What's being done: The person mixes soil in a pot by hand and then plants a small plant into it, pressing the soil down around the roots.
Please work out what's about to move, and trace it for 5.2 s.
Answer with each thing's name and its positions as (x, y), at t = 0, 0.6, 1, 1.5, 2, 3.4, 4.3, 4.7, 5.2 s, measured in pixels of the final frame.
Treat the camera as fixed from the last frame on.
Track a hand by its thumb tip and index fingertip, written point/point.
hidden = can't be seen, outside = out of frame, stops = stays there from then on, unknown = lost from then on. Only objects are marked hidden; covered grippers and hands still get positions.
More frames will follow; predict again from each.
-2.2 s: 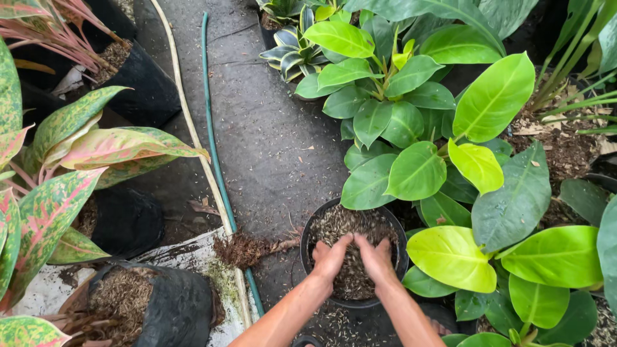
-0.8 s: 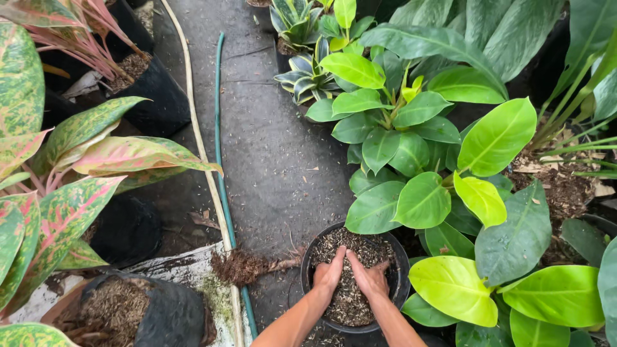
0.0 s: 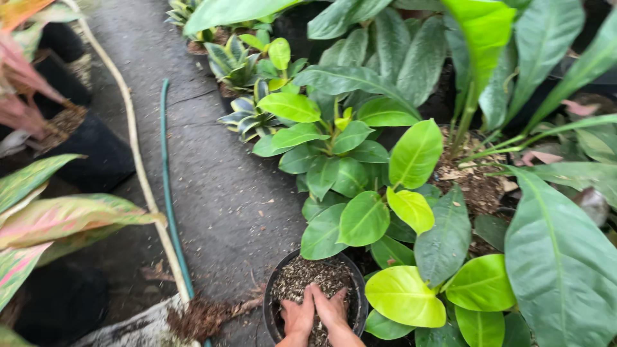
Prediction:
potting soil mixed with rice husks: (312, 294) (317, 289) (316, 308) (315, 312) (311, 311) (315, 319) (317, 302) (311, 312) (315, 314)
left hand: (310, 289)/(284, 298) (312, 280)/(300, 291) (301, 289)/(294, 296) (305, 291)/(299, 299) (291, 299)/(278, 303) (306, 301)/(296, 296) (312, 298)/(291, 294) (311, 302)/(295, 295) (308, 303)/(292, 300)
right hand: (313, 287)/(347, 287) (326, 283)/(346, 286) (315, 294)/(351, 277) (317, 298)/(329, 285) (307, 316)/(337, 286) (313, 315)/(313, 287) (316, 305)/(354, 285) (318, 302)/(347, 285) (316, 306)/(338, 292)

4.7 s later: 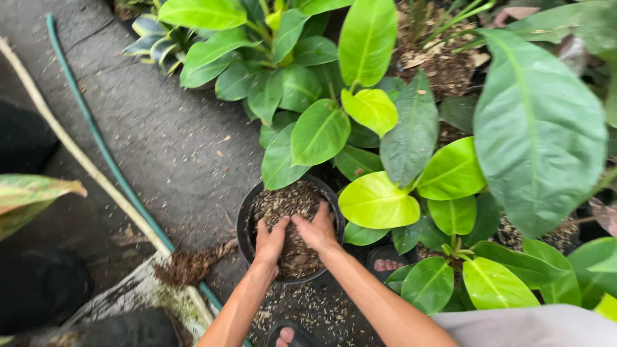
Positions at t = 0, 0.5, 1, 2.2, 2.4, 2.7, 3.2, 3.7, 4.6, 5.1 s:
left hand: (286, 217)/(273, 214) (285, 219)/(272, 219) (267, 203)/(257, 211) (267, 202)/(271, 225) (272, 208)/(273, 224) (273, 201)/(273, 222) (268, 201)/(273, 220) (271, 195)/(272, 220) (274, 197)/(274, 218) (271, 199)/(276, 216)
right hand: (296, 216)/(324, 196) (294, 220)/(316, 204) (277, 218)/(292, 181) (290, 195)/(307, 208) (295, 204)/(312, 205) (293, 195)/(306, 199) (293, 195)/(304, 202) (291, 183)/(296, 187) (293, 192)/(305, 199) (292, 196)/(305, 205)

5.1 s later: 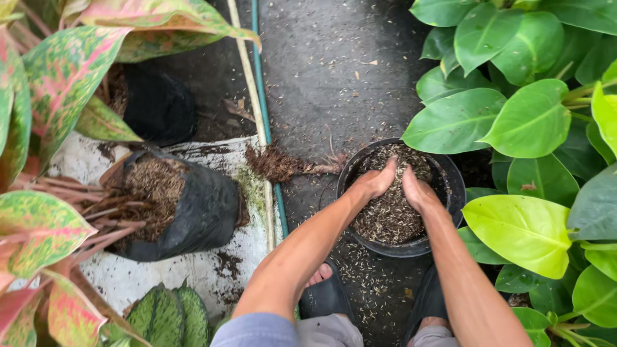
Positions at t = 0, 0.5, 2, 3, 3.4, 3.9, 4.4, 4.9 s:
potting soil mixed with rice husks: (395, 196) (393, 196) (391, 192) (392, 195) (395, 193) (393, 194) (391, 202) (384, 206)
left hand: (393, 156)/(379, 174) (390, 157)/(379, 172) (393, 166)/(349, 174) (387, 172)/(378, 170) (393, 179)/(362, 168) (384, 170)/(373, 184) (393, 188)/(363, 182) (384, 203)/(378, 198)
right hand: (408, 164)/(409, 179) (408, 163)/(399, 171) (397, 174)/(435, 182) (404, 179)/(410, 174) (391, 190)/(422, 158) (399, 194)/(425, 170) (391, 200)/(432, 184) (416, 190)/(418, 187)

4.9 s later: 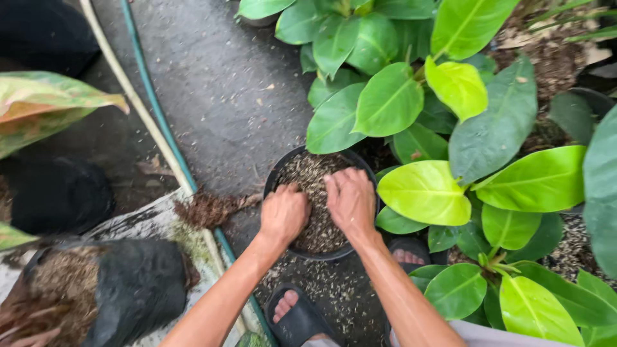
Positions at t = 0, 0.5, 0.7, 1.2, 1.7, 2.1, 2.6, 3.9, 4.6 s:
potting soil mixed with rice husks: (317, 202) (322, 198) (320, 200) (323, 194) (364, 190) stops
left hand: (306, 201)/(301, 197) (303, 207)/(312, 178) (304, 202)/(306, 183) (283, 193)/(274, 177) (411, 195)/(395, 170) (448, 276)/(439, 257) (486, 260)/(471, 244) (484, 206)/(471, 197) (616, 28)/(575, 20)
right hand: (328, 180)/(329, 177) (336, 193)/(332, 166) (333, 181)/(334, 163) (352, 180)/(350, 170) outside outside (584, 79)/(607, 28) (572, 96)/(571, 78) (593, 100)/(600, 86)

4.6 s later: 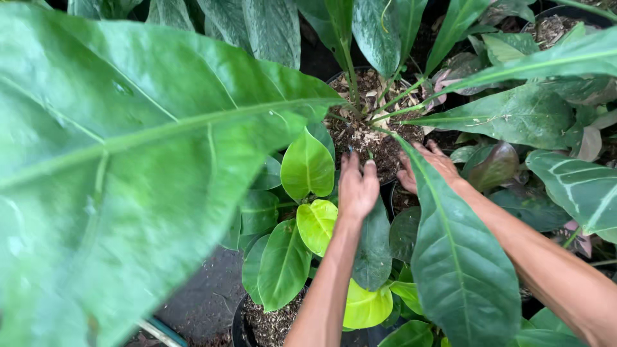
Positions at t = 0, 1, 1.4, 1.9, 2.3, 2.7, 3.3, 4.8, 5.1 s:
left hand: (370, 163)/(352, 152) (350, 139)/(328, 142) (348, 164)/(341, 164) (348, 176)/(338, 175) (350, 171)/(339, 169) (342, 146)/(325, 125) (344, 140)/(325, 122) (356, 143)/(337, 121) (355, 142)/(335, 120)
right hand: (403, 177)/(406, 160) (408, 159)/(409, 152) (406, 174)/(402, 160) (387, 183)/(391, 175) (383, 180)/(379, 174) (408, 151)/(403, 122) (415, 126)/(414, 117) (491, 121)/(486, 107) (492, 170)/(489, 147)

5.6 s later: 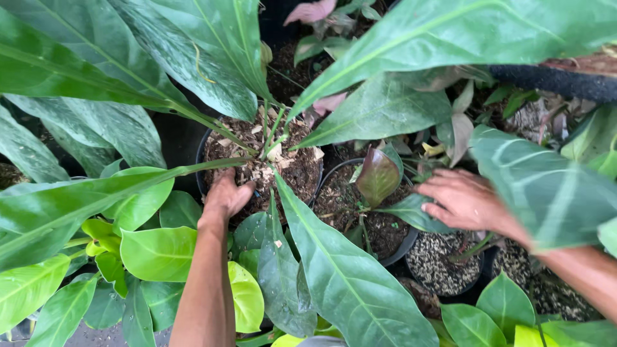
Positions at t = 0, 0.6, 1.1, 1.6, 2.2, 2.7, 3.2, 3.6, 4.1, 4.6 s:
small black pot of brown soil: hidden hidden hidden (481, 166) (481, 166) (481, 166) (493, 138) (503, 149) (510, 163) (498, 181)
left hand: (252, 185)/(227, 166) (254, 191)/(229, 173) (253, 195)/(227, 175) (252, 190)/(225, 170) (251, 193)/(224, 171) (253, 186)/(226, 164) (250, 184)/(224, 162) (245, 181)/(223, 161) (446, 273)/(402, 265) (506, 243)/(457, 211)
right hand: (425, 206)/(417, 186) (460, 122)/(461, 104) (466, 238)/(472, 198) (494, 212)/(480, 196) (453, 167)/(453, 164) (494, 142)/(471, 138) (529, 120)/(511, 95) (536, 130)/(522, 106) (514, 120)/(507, 112) (512, 146)/(510, 132)

